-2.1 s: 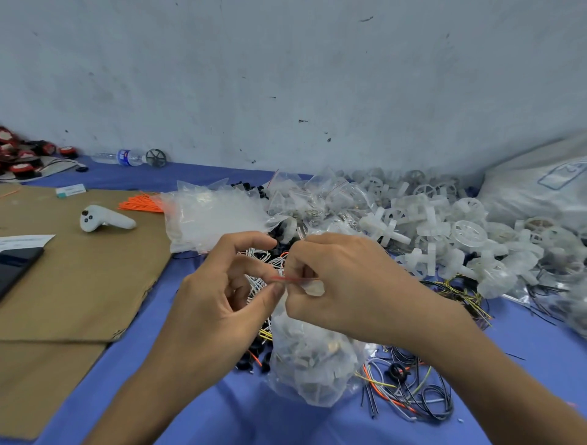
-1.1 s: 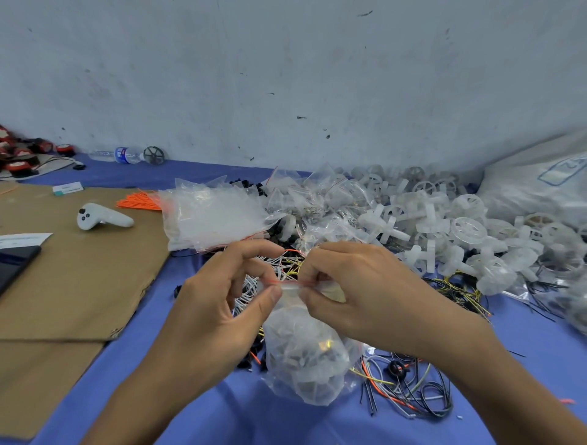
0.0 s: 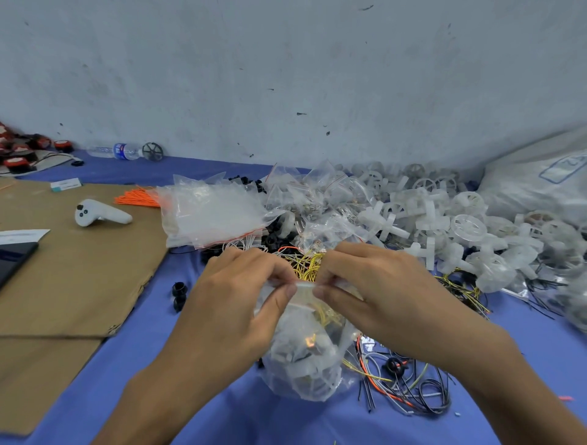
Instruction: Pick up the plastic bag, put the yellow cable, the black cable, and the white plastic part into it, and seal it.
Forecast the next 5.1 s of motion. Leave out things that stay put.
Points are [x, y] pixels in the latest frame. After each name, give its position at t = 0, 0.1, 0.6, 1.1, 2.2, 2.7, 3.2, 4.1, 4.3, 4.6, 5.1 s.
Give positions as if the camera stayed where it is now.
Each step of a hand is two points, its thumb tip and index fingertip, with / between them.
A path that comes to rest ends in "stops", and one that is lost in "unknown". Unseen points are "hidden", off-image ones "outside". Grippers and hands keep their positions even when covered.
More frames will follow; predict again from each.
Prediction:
filled clear zip bag: [305, 343] [307, 344] [307, 341] [308, 339] hidden hidden outside hidden hidden hidden hidden
clear zip bag: hidden hidden hidden hidden hidden hidden hidden [221, 210] [221, 210] [226, 212] [266, 249]
right hand: [315, 287]/[323, 289] [310, 289]/[317, 289] [329, 286]/[333, 288] [356, 289]/[357, 292] unknown

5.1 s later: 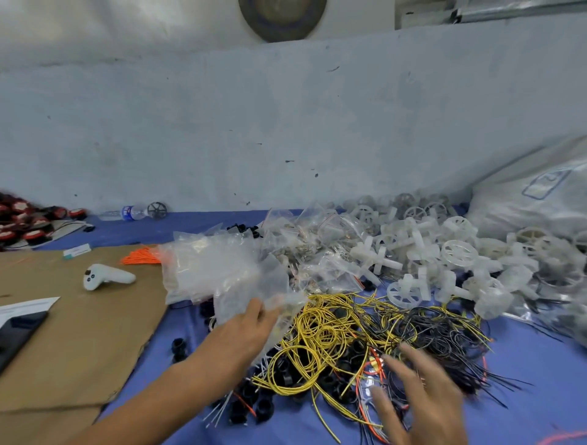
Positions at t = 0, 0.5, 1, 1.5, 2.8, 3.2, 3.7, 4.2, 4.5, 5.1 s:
clear zip bag: [255, 298] [303, 333] [277, 323] [255, 315] [251, 318] [256, 335] [277, 341] [293, 342] stops
coiled yellow cable: [292, 369] hidden hidden hidden [321, 361] [289, 356] [260, 344] [295, 348] stops
coiled black cable: hidden hidden hidden hidden hidden hidden hidden hidden [415, 338] [418, 254]
left hand: [231, 347]/[279, 302] [305, 392]/[340, 374] unknown
right hand: [373, 379]/[375, 357] [312, 373]/[295, 363] unknown

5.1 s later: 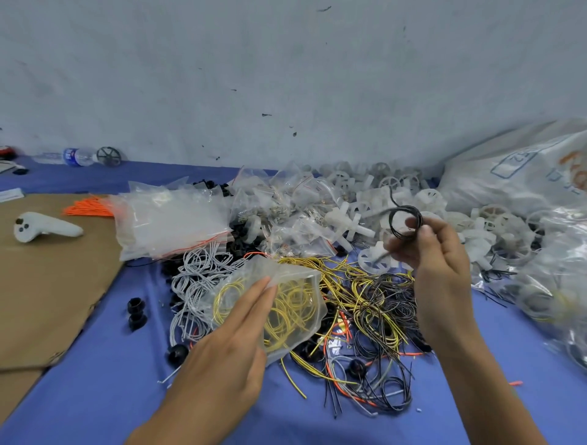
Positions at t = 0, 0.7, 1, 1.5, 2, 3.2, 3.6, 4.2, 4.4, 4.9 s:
clear zip bag: [271, 305] [265, 304] [264, 307] [264, 321] [262, 325] [217, 321] [221, 339] [230, 314] [245, 274] [246, 294]
coiled yellow cable: [266, 310] [242, 311] [236, 313] [251, 320] [250, 324] hidden hidden hidden [247, 286] [249, 294]
coiled black cable: [405, 220] [262, 305] [246, 304] [241, 305] [241, 311] hidden hidden hidden hidden hidden
coiled white cable: hidden hidden [191, 267] [191, 267] [184, 268] [178, 373] [242, 326] [221, 304] [210, 292] hidden
left hand: [264, 338]/[276, 277] [265, 391]/[312, 306] [261, 385]/[300, 306] [176, 274]/[190, 256] [179, 278]/[177, 270] [211, 340]/[231, 329] [304, 427]/[327, 436] [222, 322]/[243, 312] [135, 274]/[145, 265] [136, 309]/[138, 293]
right hand: [423, 227]/[406, 222] [283, 305]/[273, 297] [269, 354]/[249, 342] [298, 336]/[294, 340] [286, 302]/[283, 289] [215, 340]/[202, 314] [186, 397]/[159, 351] [233, 257]/[240, 275] [268, 209]/[269, 227] [265, 247]/[276, 259]

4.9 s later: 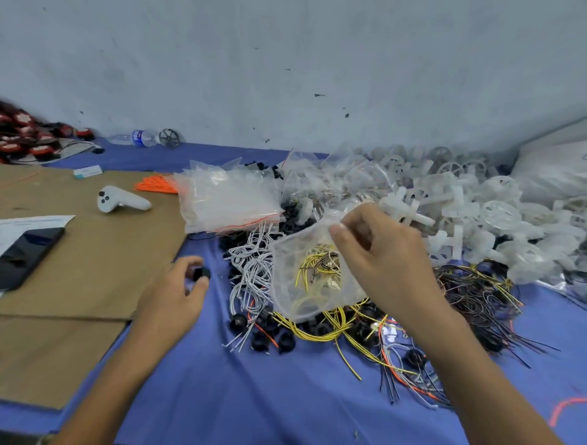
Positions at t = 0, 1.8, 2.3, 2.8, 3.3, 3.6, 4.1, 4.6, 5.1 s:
clear zip bag: [314, 271] hidden [389, 278] [381, 254] [377, 259] [383, 259] [400, 277] [389, 272] [384, 302]
coiled yellow cable: [316, 271] hidden [393, 274] hidden hidden hidden hidden hidden hidden
white plastic wheel part: [445, 243] [469, 228] outside [491, 274] [408, 272] [415, 271] [428, 308] hidden hidden
second white plastic wheel part: [486, 248] [486, 248] [486, 248] [486, 248] [456, 251] [448, 248] [422, 265] [395, 282] [373, 296]
right hand: [334, 225]/[345, 238] [451, 205]/[455, 212] [564, 245]/[521, 238] [364, 273]/[352, 261] [452, 232]/[443, 231] [459, 238]/[446, 242] [437, 249]/[413, 244] [381, 294]/[369, 294] [410, 189]/[394, 188]

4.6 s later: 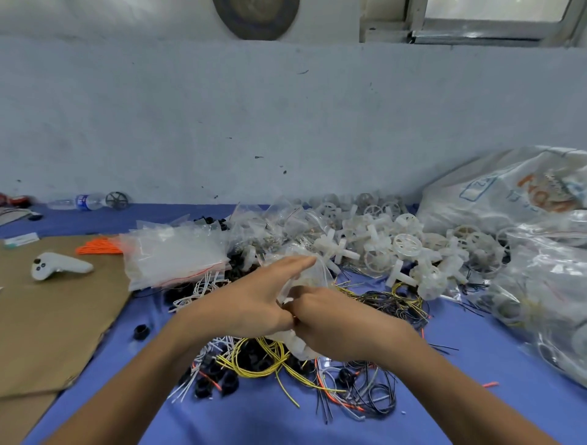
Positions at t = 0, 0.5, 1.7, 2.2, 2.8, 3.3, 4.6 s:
clear zip bag: [301, 298] [295, 323] [292, 326] [288, 328] [286, 329] [291, 317] [287, 323]
second white plastic wheel part: [304, 303] [289, 316] [287, 318] [279, 317] [276, 317] hidden hidden
small clear bag of hardware: hidden [305, 232] [332, 220] [314, 197] [318, 291] [301, 302] hidden
left hand: [291, 315]/[316, 251] [277, 328]/[296, 269] [269, 317]/[289, 267] [268, 326]/[287, 271] [274, 337]/[286, 269] [262, 329]/[302, 294] [236, 295]/[236, 267]
right hand: [297, 318]/[291, 320] [320, 231]/[308, 232] [344, 194]/[332, 191] [321, 181]/[309, 189] [318, 290]/[310, 283] [280, 321]/[266, 298] [333, 288]/[344, 299]

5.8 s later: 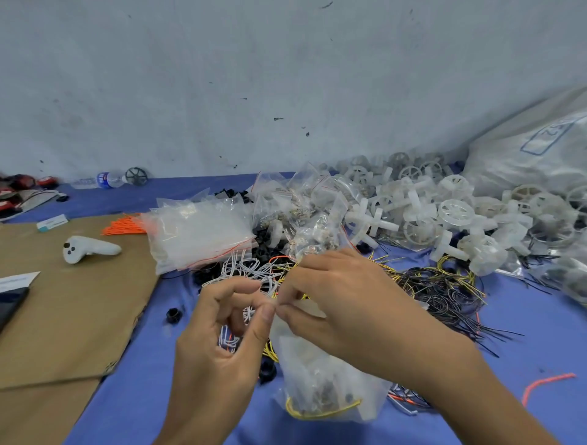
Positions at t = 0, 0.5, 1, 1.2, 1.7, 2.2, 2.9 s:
clear zip bag: [326, 362] [322, 364] [322, 362] [320, 363] [317, 362] [316, 356] [313, 346]
coiled yellow cable: [319, 411] [316, 409] [315, 407] [315, 408] [310, 409] [309, 405] [305, 397]
left hand: [273, 310]/[257, 286] [280, 312]/[271, 287] [283, 308]/[287, 303] [282, 308]/[286, 304] [286, 308]/[286, 309] [292, 308]/[294, 299] [287, 303]/[285, 306]
right hand: [275, 306]/[281, 305] [280, 305]/[291, 311] [286, 305]/[293, 307] [292, 306]/[302, 308] [304, 310]/[316, 307] [323, 308]/[336, 310] [363, 297]/[370, 297]

